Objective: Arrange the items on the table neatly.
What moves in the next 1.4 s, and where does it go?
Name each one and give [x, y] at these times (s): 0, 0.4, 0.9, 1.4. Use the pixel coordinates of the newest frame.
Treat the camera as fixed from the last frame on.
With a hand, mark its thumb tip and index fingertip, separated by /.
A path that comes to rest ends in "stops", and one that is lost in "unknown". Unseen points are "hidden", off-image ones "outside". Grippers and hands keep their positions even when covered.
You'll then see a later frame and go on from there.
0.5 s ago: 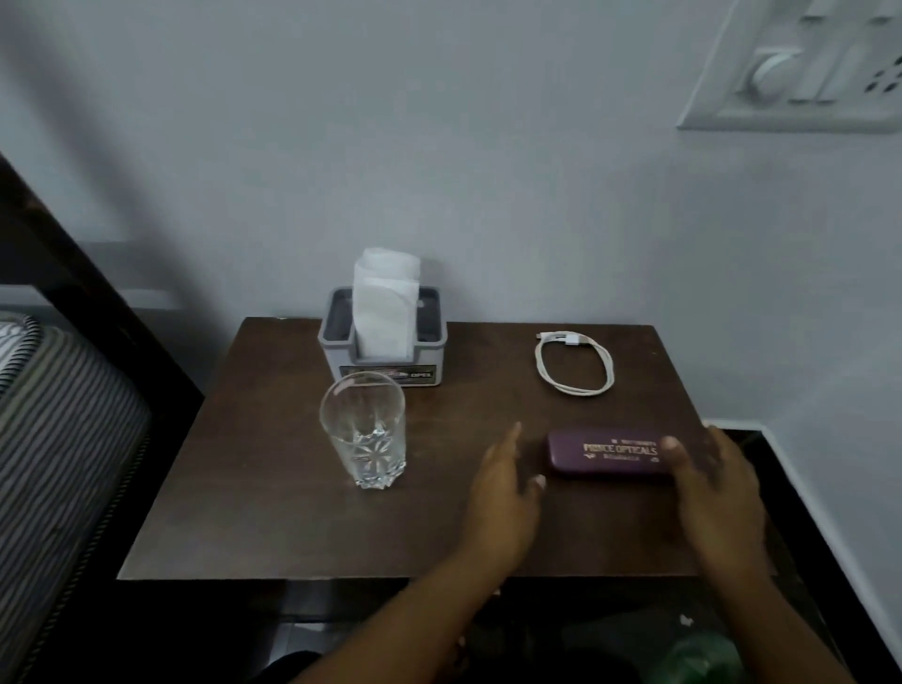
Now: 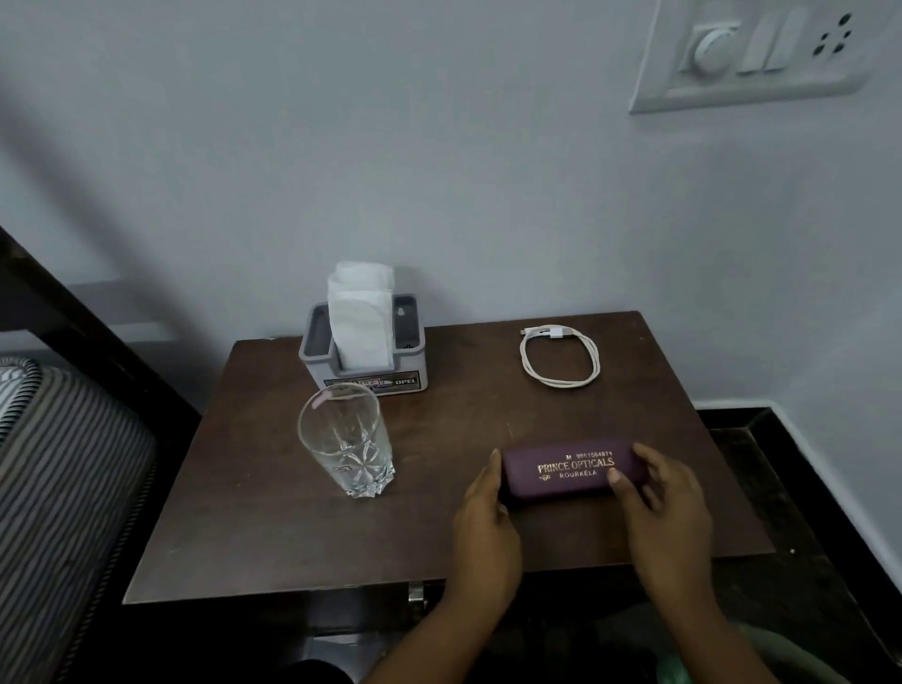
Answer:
coiled white cable: [560, 355] [560, 355] [559, 357] [532, 364]
left hand: [488, 516]/[493, 450] [461, 447]/[462, 400] [521, 384]/[537, 355] [498, 395]/[518, 363]
right hand: [614, 473]/[630, 444] [652, 409]/[653, 396] [604, 372]/[577, 360] [577, 382]/[544, 364]

